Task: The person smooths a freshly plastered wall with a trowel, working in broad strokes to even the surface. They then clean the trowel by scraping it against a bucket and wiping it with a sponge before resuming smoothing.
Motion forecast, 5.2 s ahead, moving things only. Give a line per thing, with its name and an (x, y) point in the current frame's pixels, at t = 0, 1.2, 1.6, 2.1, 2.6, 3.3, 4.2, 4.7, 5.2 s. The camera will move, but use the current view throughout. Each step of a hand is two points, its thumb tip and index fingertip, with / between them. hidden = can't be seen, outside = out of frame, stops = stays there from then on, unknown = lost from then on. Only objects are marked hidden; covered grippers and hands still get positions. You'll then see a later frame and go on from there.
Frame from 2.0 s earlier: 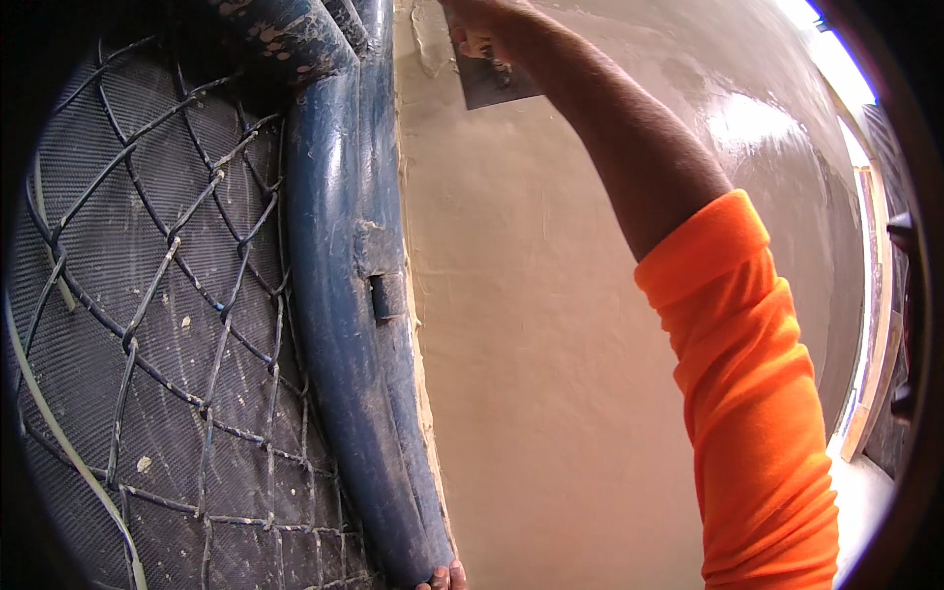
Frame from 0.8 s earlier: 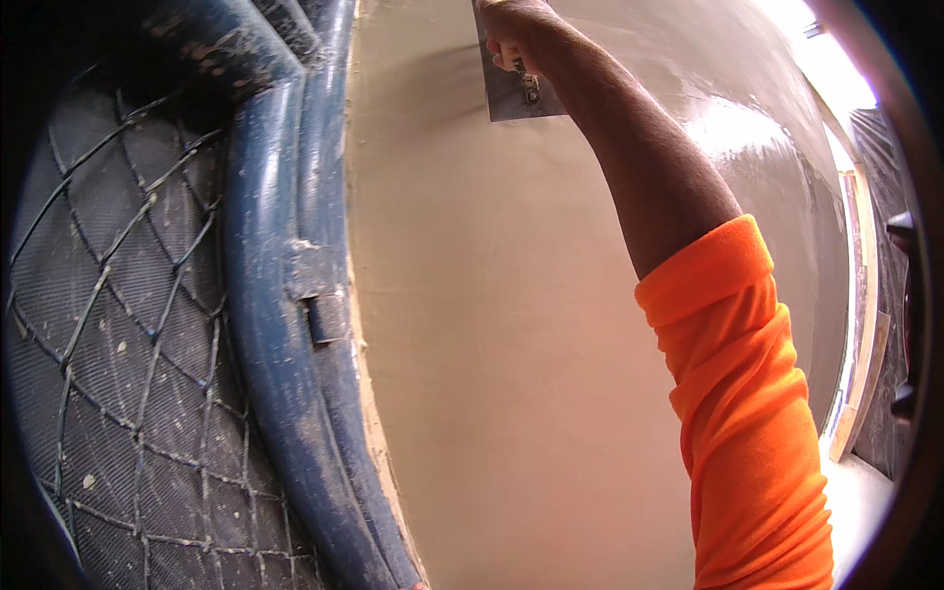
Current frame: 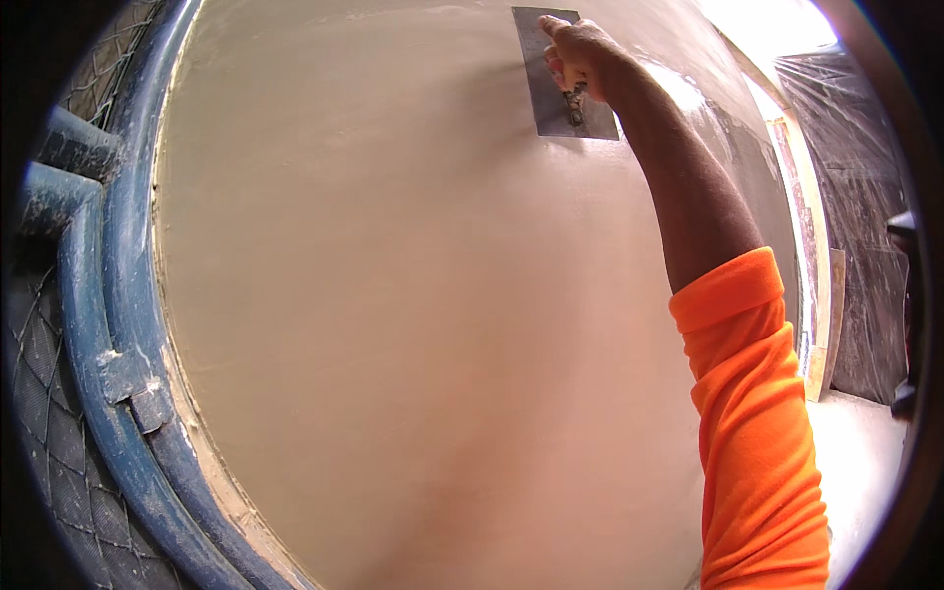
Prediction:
steel plastering trowel with yellow handle: (565, 74) (226, 111) (308, 71) (220, 138) (232, 120) (506, 73) (487, 96) (285, 122) (203, 143)
right hand: (552, 31)/(563, 52) (192, 112)/(202, 91) (274, 74)/(273, 49) (191, 123)/(213, 86) (190, 92)/(230, 75) (480, 25)/(493, 51) (471, 34)/(486, 57) (238, 81)/(284, 81) (161, 114)/(212, 99)

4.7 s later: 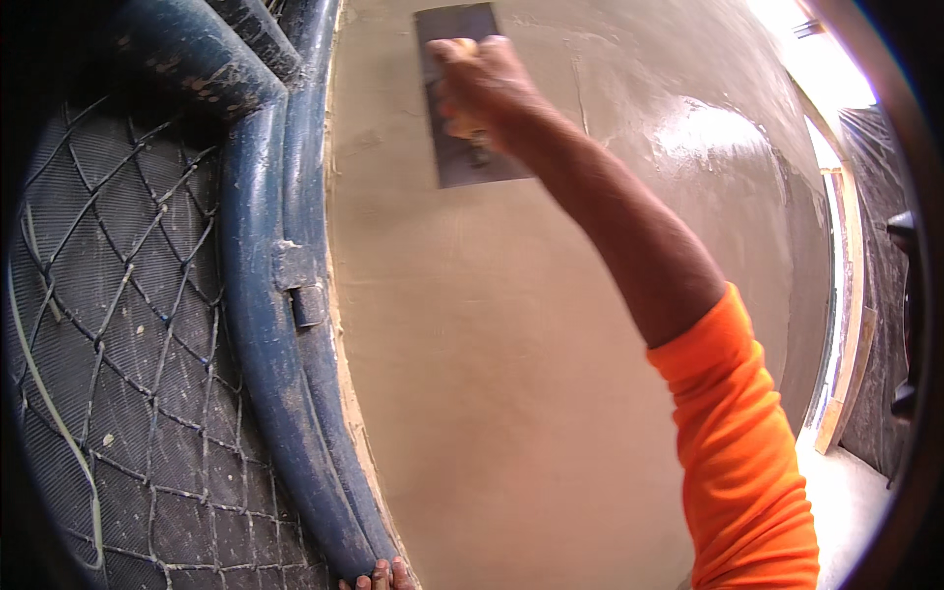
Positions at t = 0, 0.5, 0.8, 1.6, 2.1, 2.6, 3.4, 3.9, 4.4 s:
steel plastering trowel with yellow handle: (469, 96) (372, 89) (380, 93) (684, 135) (749, 169) (793, 208) (689, 133) (694, 124) (700, 130)
left hand: (404, 577)/(399, 564) (405, 581)/(400, 564) (405, 580)/(397, 564) (400, 578)/(389, 560) (415, 580)/(404, 567) outside outside/(372, 585) outside/(370, 584) outside/(364, 588)
right hand: (437, 49)/(468, 61) (335, 49)/(382, 52) (345, 59)/(395, 51) (677, 95)/(682, 108) (750, 136)/(747, 148) (789, 175)/(786, 183) (688, 107)/(692, 113) (691, 97)/(688, 99) (694, 105)/(694, 110)

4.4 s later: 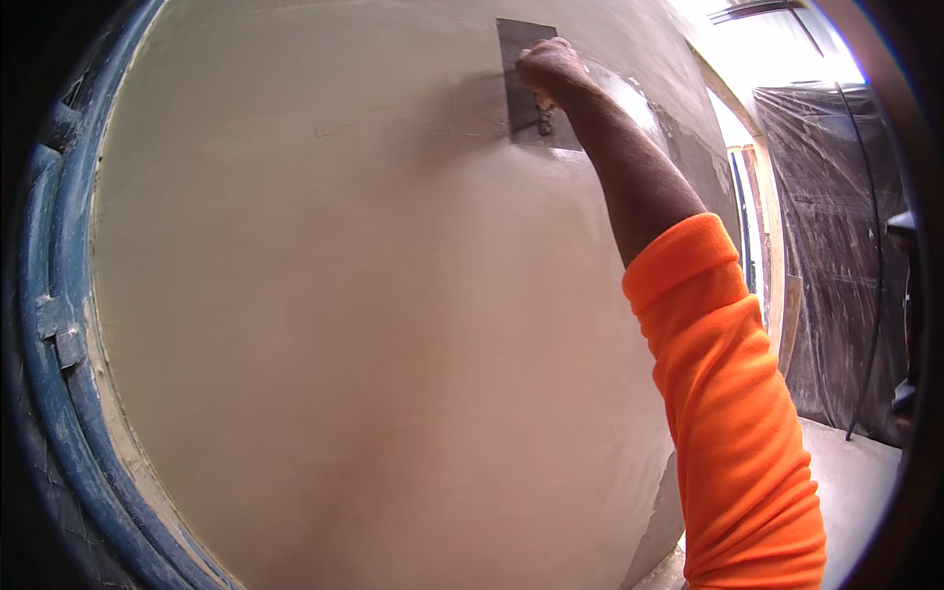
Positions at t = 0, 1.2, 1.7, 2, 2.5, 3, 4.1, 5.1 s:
steel plastering trowel with yellow handle: (537, 84) (627, 124) (650, 128) (634, 127) (562, 90) (483, 195) (501, 157) (322, 318)
right hand: (524, 53)/(529, 63) (633, 105)/(630, 107) (661, 107)/(663, 111) (636, 108)/(638, 113) (556, 77)/(563, 81) (495, 196)/(516, 173) (499, 145)/(523, 135) (338, 322)/(370, 285)

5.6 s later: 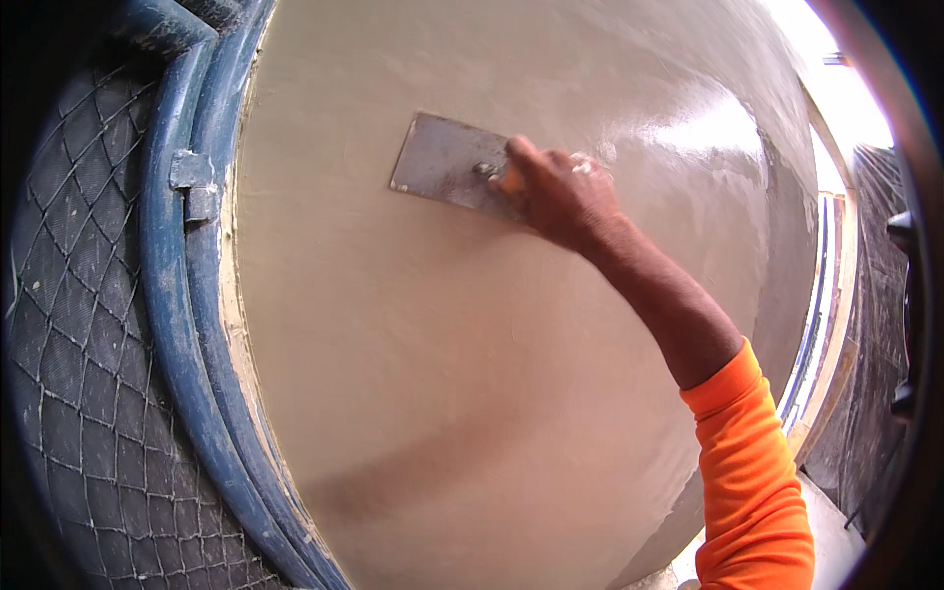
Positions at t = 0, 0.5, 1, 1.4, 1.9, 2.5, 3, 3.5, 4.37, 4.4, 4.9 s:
steel plastering trowel with yellow handle: (494, 174) (491, 215) (630, 140) (709, 180) (558, 139) (422, 385) (696, 231) (572, 236) (420, 320) (408, 306) (338, 220)
right hand: (498, 194)/(526, 174) (507, 229)/(523, 210) (639, 128)/(659, 132) (708, 163)/(720, 175) (562, 124)/(590, 122) (438, 388)/(443, 377) (699, 221)/(714, 235) (588, 244)/(614, 236) (451, 344)/(469, 344) (437, 328)/(454, 328) (347, 233)/(361, 232)

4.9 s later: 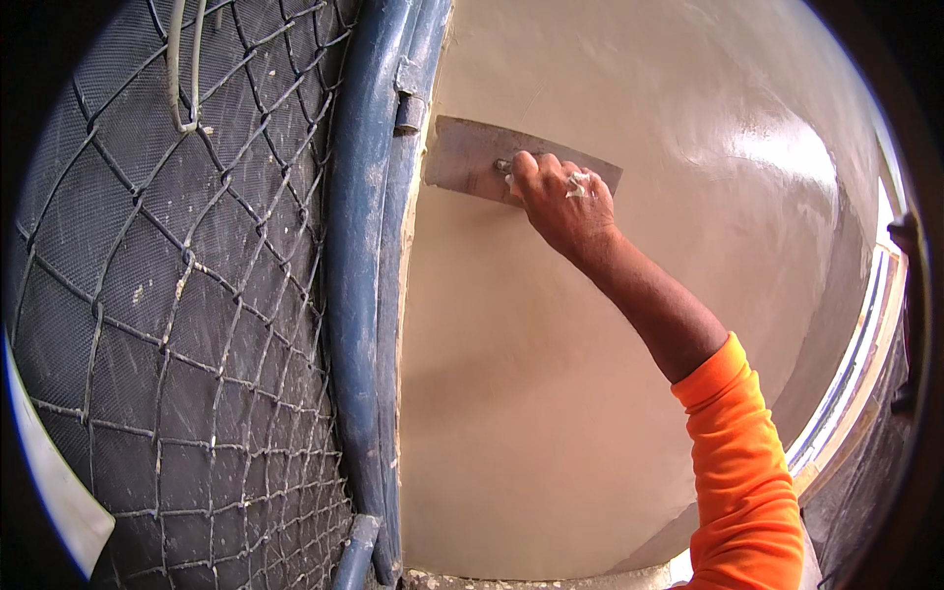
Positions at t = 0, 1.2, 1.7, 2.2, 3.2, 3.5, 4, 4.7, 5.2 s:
steel plastering trowel with yellow handle: (519, 168) (595, 43) (615, 112) (481, 69) (680, 163) (699, 255) (520, 392) (684, 230) (603, 458)
right hand: (524, 182)/(542, 184) (594, 33)/(611, 38) (590, 83)/(608, 97) (456, 32)/(479, 51) (687, 129)/(686, 147) (694, 260)/(697, 266) (514, 431)/(530, 406) (683, 230)/(692, 237) (602, 495)/(611, 485)

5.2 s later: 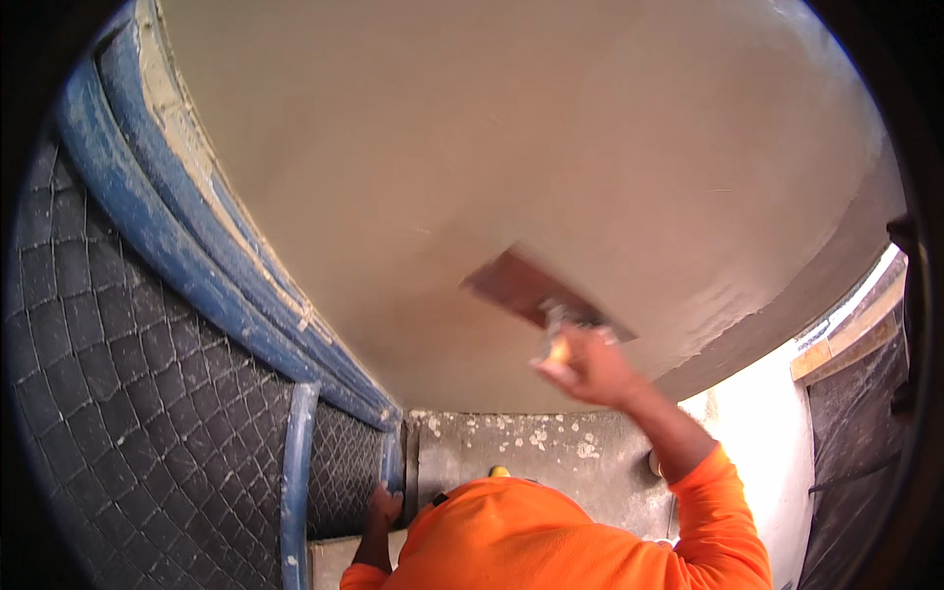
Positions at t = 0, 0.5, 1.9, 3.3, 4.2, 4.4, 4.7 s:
steel plastering trowel with yellow handle: (547, 302) (474, 277) (616, 586) (678, 562) (664, 472) (652, 467) (631, 474)
left hand: (400, 494)/(385, 484) (414, 524)/(398, 516) (426, 467)/(428, 470) (568, 543)/(565, 542) (663, 475)/(661, 474) (653, 472)/(648, 467) (634, 479)/(628, 472)
right hand: (542, 361)/(562, 342) (462, 325)/(482, 305) (593, 579)/(600, 582) (670, 565)/(675, 561) (699, 498)/(701, 493) (679, 505)/(682, 503) (665, 478)/(667, 477)

